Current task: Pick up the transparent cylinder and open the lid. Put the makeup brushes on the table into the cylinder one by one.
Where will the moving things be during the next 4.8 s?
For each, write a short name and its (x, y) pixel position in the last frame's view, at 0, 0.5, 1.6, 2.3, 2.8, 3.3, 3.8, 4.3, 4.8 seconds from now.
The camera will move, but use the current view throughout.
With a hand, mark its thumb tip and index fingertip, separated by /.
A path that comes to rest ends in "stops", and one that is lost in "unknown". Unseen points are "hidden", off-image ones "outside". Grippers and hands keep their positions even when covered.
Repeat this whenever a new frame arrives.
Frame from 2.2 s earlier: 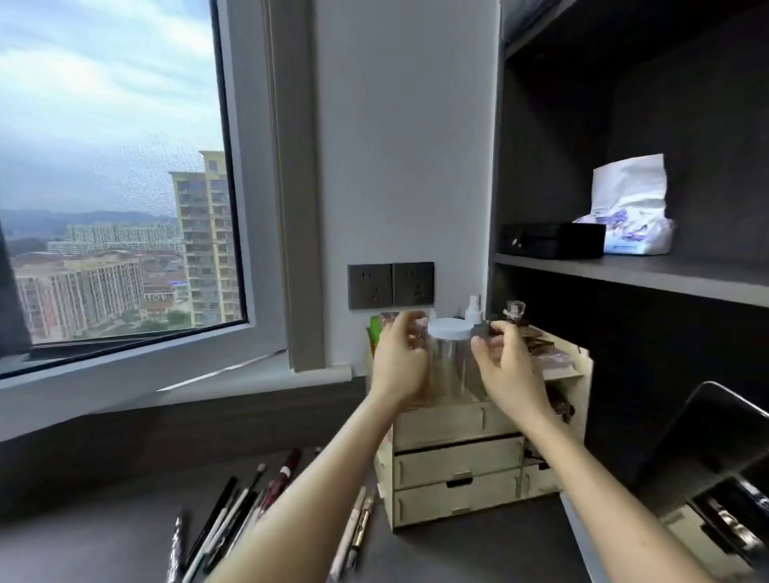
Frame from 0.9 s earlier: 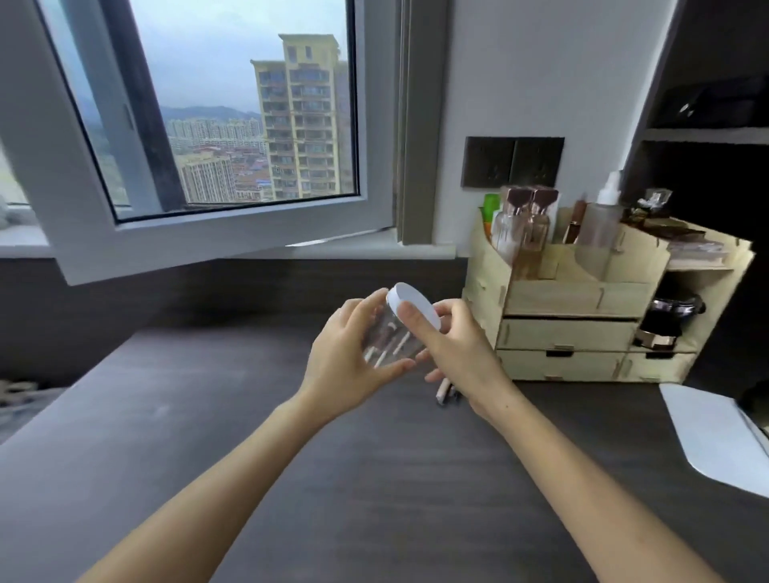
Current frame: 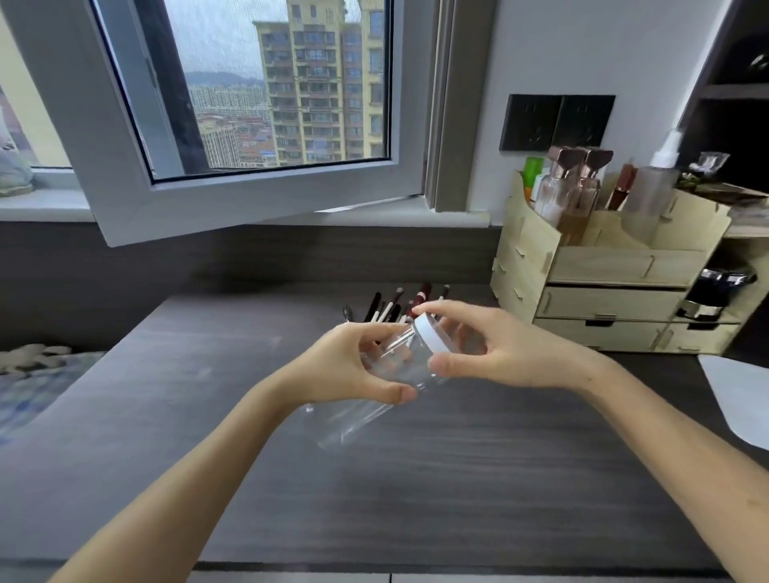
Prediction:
transparent plastic cylinder: (373, 385) (325, 332) (346, 325) (320, 339) (341, 331) (333, 333) (334, 331) (331, 342) (332, 340)
white round lid: (434, 340) (462, 402) (452, 406) stops
gold makeup pen: (495, 344) (495, 344) (456, 247) (379, 340) hidden hidden hidden (328, 345) (328, 342)
pale pink makeup pen: (485, 345) (485, 345) (485, 345) (485, 345) (495, 346) (456, 257) (344, 335) (342, 355) (340, 349)
left hand: (415, 391)/(430, 346) (342, 310)/(313, 290) (367, 344)/(324, 286) (357, 357)/(348, 305) (357, 353)/(330, 298) (360, 347)/(319, 291) (366, 347)/(331, 293) (359, 349)/(321, 299) (356, 349)/(322, 301)
right hand: (422, 364)/(405, 309) (450, 426)/(479, 394) (439, 265)/(441, 266) (372, 349)/(374, 337) (489, 326)/(501, 330) (447, 254)/(453, 249) (337, 302)/(341, 315) (418, 277)/(424, 281) (416, 280)/(420, 282)

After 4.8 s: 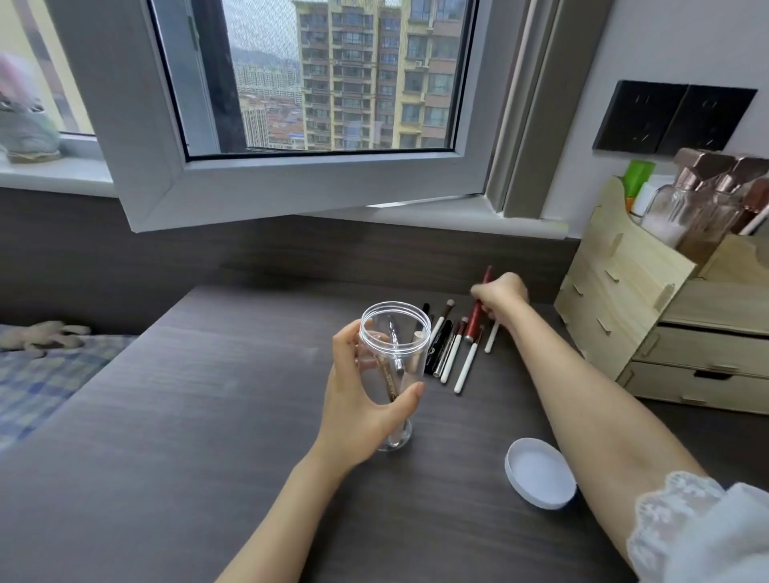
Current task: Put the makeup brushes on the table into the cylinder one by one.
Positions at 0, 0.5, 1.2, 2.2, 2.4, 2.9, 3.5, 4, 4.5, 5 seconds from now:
transparent plastic cylinder: (392, 375) (393, 377) (377, 372) (378, 373) (377, 373) (356, 366) (358, 365) (364, 366) (378, 375) (373, 370)
pale pink makeup pen: (400, 387) (407, 403) (398, 386) (398, 380) (395, 389) (385, 381) (374, 371) (376, 373) (383, 369) (389, 365)
red makeup pen with silver band: (478, 304) (452, 299) (371, 384) (369, 388) (370, 389) (352, 382) (341, 368) (343, 373) (375, 382) (357, 370)
thick black makeup pen: (439, 346) (439, 346) (439, 346) (440, 283) (429, 304) (365, 383) (350, 391) (356, 393) (365, 400) (374, 397)
clear silver makeup tube: hidden hidden hidden hidden hidden (397, 362) (394, 358) (431, 241) (396, 360) hidden
left hand: (420, 388)/(383, 324) (423, 385)/(382, 324) (407, 386)/(368, 321) (408, 379)/(368, 316) (409, 378)/(367, 314) (388, 371)/(348, 308) (388, 372)/(350, 311) (395, 374)/(355, 313) (408, 384)/(375, 319) (402, 383)/(367, 317)
right hand: (474, 295)/(478, 297) (430, 281)/(448, 205) (442, 334)/(432, 335) (440, 270)/(439, 285) (415, 301)/(419, 303) (345, 307)/(375, 329) (377, 330)/(398, 313) (444, 217)/(477, 191) (392, 316)/(394, 304) (415, 293)/(423, 305)

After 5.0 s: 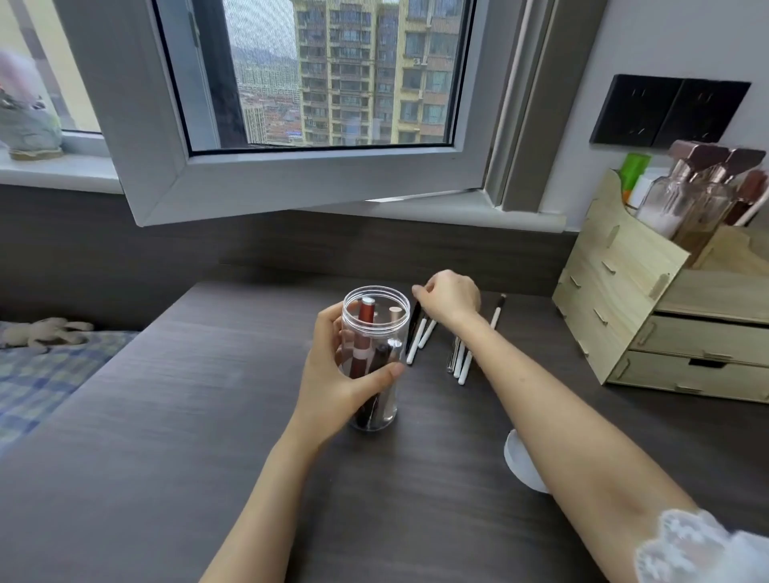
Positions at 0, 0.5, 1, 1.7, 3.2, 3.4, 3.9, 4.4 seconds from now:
transparent plastic cylinder: (375, 358) (366, 351) (384, 367) stops
pale pink makeup pen: (392, 349) (379, 338) (399, 349) hidden hidden hidden hidden (402, 354)
red makeup pen with silver band: (362, 351) (351, 345) (370, 357) stops
thick black makeup pen: (376, 383) (370, 374) (384, 393) stops
thin black makeup pencil: (415, 325) (411, 311) (454, 239) (379, 360) (397, 362) (399, 363) hidden hidden
slim silver makeup pencil: (454, 353) (454, 353) (454, 353) (454, 353) (455, 308) (475, 249) (392, 365) hidden
left hand: (404, 370)/(369, 307) (396, 362)/(357, 300) (413, 378)/(378, 311) (416, 379)/(382, 310) (416, 381)/(384, 314) stops
right hand: (415, 286)/(423, 298) (411, 289)/(423, 301) (474, 220)/(504, 165) (393, 315)/(379, 317) (451, 300)/(457, 311) (475, 241)/(463, 251) (403, 305)/(377, 314) (475, 342)/(492, 347)

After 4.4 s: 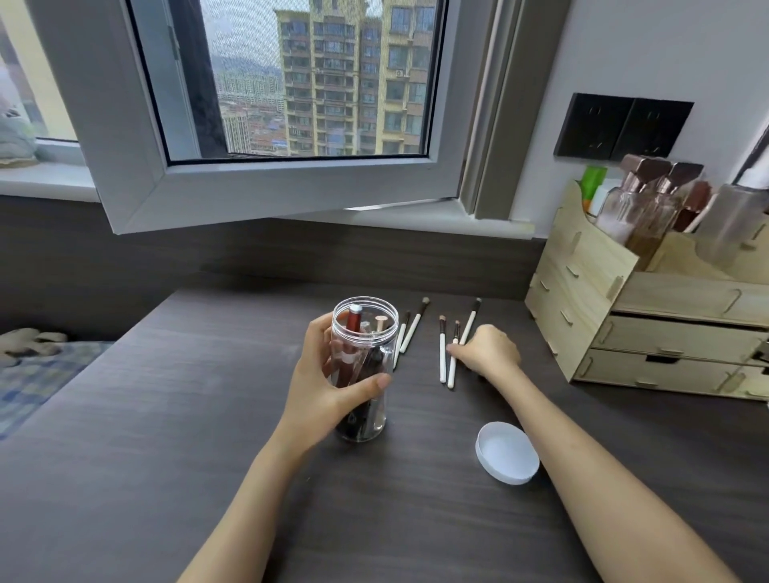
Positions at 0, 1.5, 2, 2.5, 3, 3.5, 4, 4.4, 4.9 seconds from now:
white-handled makeup brush: (453, 356) (352, 386) hidden hidden hidden hidden hidden hidden hidden
white-handled makeup brush: (470, 321) (471, 323) (487, 241) (349, 329) (359, 366) hidden hidden hidden hidden
white-handled makeup brush: (442, 350) (442, 350) (442, 350) (442, 350) (443, 350) (459, 260) (346, 339) (361, 368) hidden
white-handled makeup brush: (415, 326) (415, 326) (415, 326) (415, 326) (415, 326) (415, 326) (413, 326) (413, 327) (438, 286)
right hand: (450, 344)/(467, 349) (461, 318)/(480, 329) (456, 246)/(451, 255) (339, 314)/(336, 331) (433, 330)/(452, 330) (470, 235)/(478, 234) (345, 302)/(342, 319) (412, 311)/(423, 319) (435, 292)/(431, 304)

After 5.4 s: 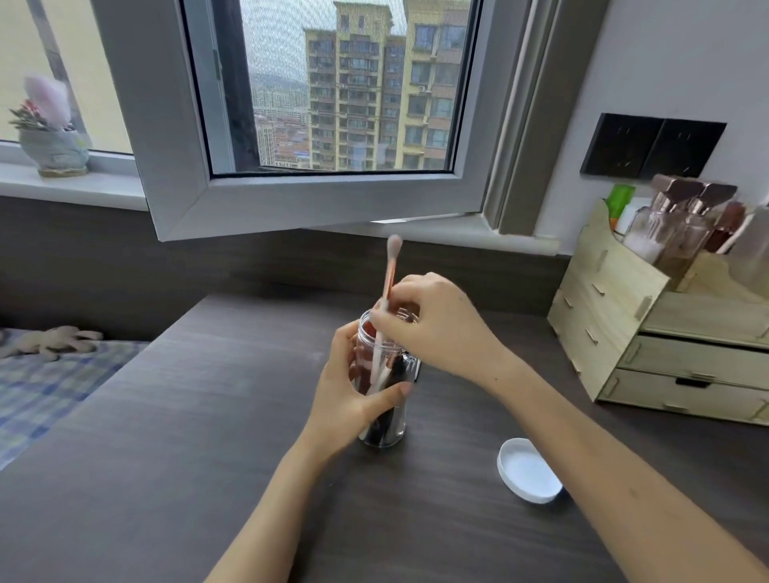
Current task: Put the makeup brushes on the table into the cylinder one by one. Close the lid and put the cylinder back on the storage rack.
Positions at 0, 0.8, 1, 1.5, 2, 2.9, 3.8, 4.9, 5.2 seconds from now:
transparent plastic cylinder: (386, 380) (385, 376) (385, 376) (383, 379) (387, 379) (386, 380) (386, 385) (406, 371) (574, 306)
white round lid: (529, 470) (529, 470) (529, 470) (529, 470) (529, 470) (461, 300) (391, 330) (434, 315) (697, 232)
thick black makeup pen: (387, 402) (387, 402) (388, 402) (387, 404) (389, 403) (392, 401) (393, 404) (414, 398) (566, 346)
white-handled makeup brush: (384, 307) (379, 367) (381, 367) hidden hidden hidden hidden hidden hidden
white-handled makeup brush: (427, 354) (432, 362) (465, 289) (377, 326) (377, 348) hidden hidden hidden hidden
left hand: (413, 386)/(380, 322) (407, 391)/(380, 327) (408, 391)/(381, 328) (411, 388)/(380, 325) (418, 385)/(373, 299) (393, 288)/(401, 300) (397, 391)/(391, 335) (429, 373)/(410, 316) (553, 326)/(543, 247)
right hand: (372, 307)/(390, 330) (429, 342)/(434, 353) (463, 286)/(459, 302) (371, 300)/(394, 331) (493, 473)/(480, 416) (464, 284)/(458, 275) (385, 351)/(404, 317) (397, 340)/(407, 266) (575, 269)/(602, 203)

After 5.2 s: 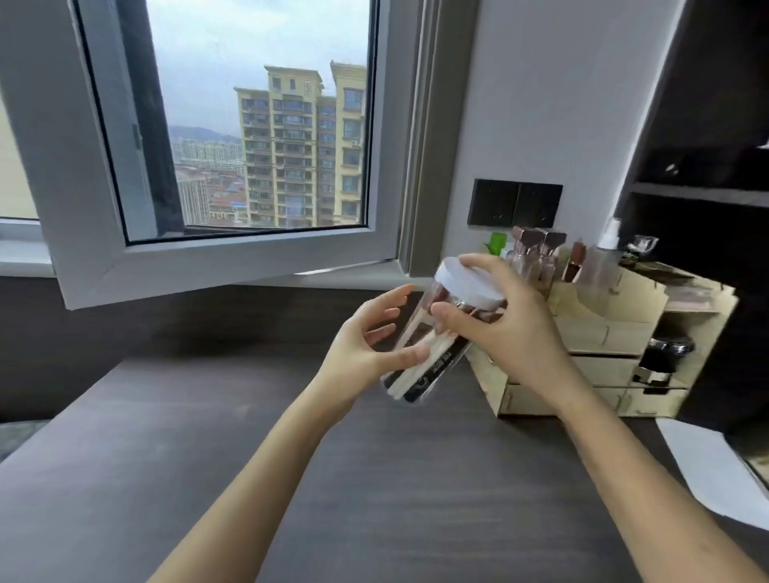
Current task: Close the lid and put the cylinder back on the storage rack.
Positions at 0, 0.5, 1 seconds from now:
transparent plastic cylinder: (437, 337) (626, 250) (585, 277)
white round lid: (470, 282) (662, 208) (602, 232)
thick black makeup pen: (435, 369) (618, 279) (585, 294)
left hand: (428, 354)/(418, 291) (536, 296)/(569, 255) (547, 293)/(570, 260)
right hand: (432, 308)/(448, 257) (615, 231)/(652, 187) (569, 250)/(592, 220)

